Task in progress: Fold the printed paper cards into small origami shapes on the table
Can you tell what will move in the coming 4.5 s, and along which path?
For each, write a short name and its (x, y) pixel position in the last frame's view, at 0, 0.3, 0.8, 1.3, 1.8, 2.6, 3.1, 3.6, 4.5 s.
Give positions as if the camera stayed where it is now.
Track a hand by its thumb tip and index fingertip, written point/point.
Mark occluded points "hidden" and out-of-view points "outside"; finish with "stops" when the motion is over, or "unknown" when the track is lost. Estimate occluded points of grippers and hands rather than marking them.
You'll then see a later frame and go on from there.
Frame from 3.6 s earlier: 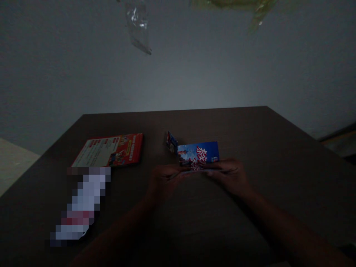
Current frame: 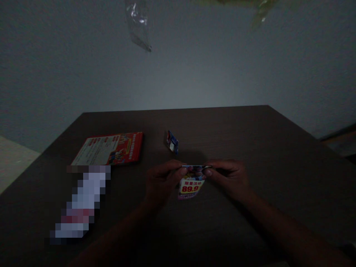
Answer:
blue and pink printed paper card: (192, 181) (191, 181) (191, 179) (191, 182) (190, 182) (190, 180) (197, 171) (193, 163) (192, 163)
left hand: (185, 170)/(187, 169) (185, 170)/(188, 170) (183, 169)/(185, 169) (184, 169)/(185, 170) (182, 168)/(183, 169) (179, 166)/(179, 165) (182, 164)/(182, 161) (189, 171)/(194, 170) (180, 166)/(183, 165)
right hand: (205, 174)/(201, 168) (205, 173)/(201, 169) (207, 175)/(203, 171) (207, 173)/(203, 175) (207, 172)/(205, 171) (203, 168)/(201, 168) (207, 160)/(205, 160) (198, 173)/(193, 171) (207, 165)/(202, 162)

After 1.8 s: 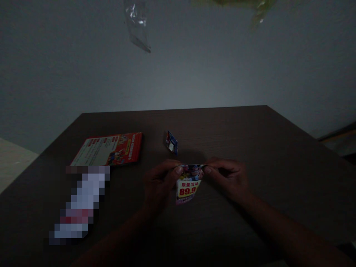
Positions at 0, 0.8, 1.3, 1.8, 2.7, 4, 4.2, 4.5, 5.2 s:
blue and pink printed paper card: (189, 182) (190, 180) (197, 171) (192, 163) (192, 163) (198, 174) (202, 171) (203, 172) (202, 174)
left hand: (181, 168)/(183, 170) (178, 167)/(178, 165) (181, 164)/(181, 161) (189, 172)/(193, 171) (179, 166)/(182, 166) (176, 164)/(178, 162) (177, 166)/(179, 158) (181, 171)/(186, 161) (182, 166)/(185, 163)
right hand: (206, 172)/(204, 171) (202, 168)/(201, 168) (206, 160)/(204, 160) (198, 174)/(192, 171) (206, 165)/(201, 163) (206, 161)/(205, 161) (210, 158)/(208, 160) (208, 159)/(208, 161) (205, 160)/(206, 163)

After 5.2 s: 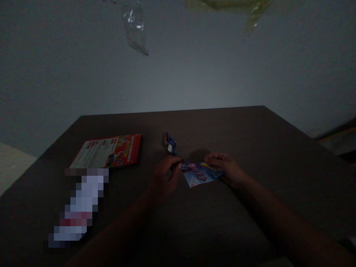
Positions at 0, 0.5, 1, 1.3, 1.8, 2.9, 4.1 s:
blue and pink printed paper card: (201, 174) (199, 178) (194, 171) (191, 170) (191, 169) (192, 164) (196, 155)
left hand: (181, 166)/(184, 163) (183, 172)/(184, 170) (182, 168)/(179, 172) (182, 168)/(179, 171) (179, 166)/(176, 171) (179, 177)/(180, 171) (197, 182)/(197, 166)
right hand: (204, 160)/(204, 162) (201, 160)/(202, 166) (208, 159)/(207, 153) (201, 188)/(197, 173) (197, 182)/(190, 177) (197, 176)/(191, 176) (199, 162)/(200, 167)

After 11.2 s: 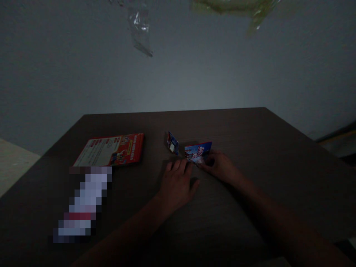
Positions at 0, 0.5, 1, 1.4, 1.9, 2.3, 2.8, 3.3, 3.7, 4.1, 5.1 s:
blue and pink printed paper card: (198, 153) (199, 155) (200, 156) (201, 157) (202, 158) (201, 158) (202, 157) (198, 163) (197, 170) (200, 178) (197, 168)
left hand: (199, 180)/(195, 165) (199, 180)/(195, 165) (198, 180)/(195, 165) (198, 180)/(195, 164) (198, 179)/(196, 165) (198, 180)/(195, 164) (195, 176)/(193, 164) (188, 167)/(182, 162) (184, 175)/(187, 159) (184, 173)/(191, 165) (189, 177)/(187, 176)
right hand: (201, 165)/(207, 167) (206, 168)/(211, 168) (214, 172)/(214, 169) (213, 163)/(214, 162) (210, 157)/(210, 157) (210, 156)/(212, 159) (212, 153)/(211, 153) (214, 160)/(210, 158) (214, 165)/(208, 165) (211, 170)/(204, 166) (207, 179)/(202, 177)

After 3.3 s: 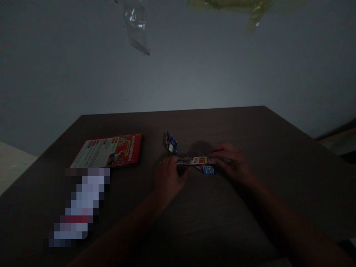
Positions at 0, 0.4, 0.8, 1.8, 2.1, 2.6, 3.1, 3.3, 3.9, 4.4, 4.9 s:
blue and pink printed paper card: (197, 163) (196, 170) (199, 179) (197, 168) (198, 169) (196, 166) stops
left hand: (187, 168)/(181, 163) (183, 175)/(186, 159) (183, 173)/(190, 165) (188, 178)/(186, 177) (187, 175)/(182, 177) (187, 174)/(181, 176) (186, 174)/(181, 176) (187, 174)/(182, 176) (186, 173)/(181, 177) stops
right hand: (214, 159)/(209, 158) (213, 165)/(207, 165) (210, 170)/(203, 167) (207, 179)/(201, 177) (207, 176)/(199, 166) (206, 173)/(205, 174) (205, 172)/(209, 174) (205, 169)/(206, 161) (194, 184)/(194, 183) (192, 183)/(194, 182) (193, 183)/(198, 185)

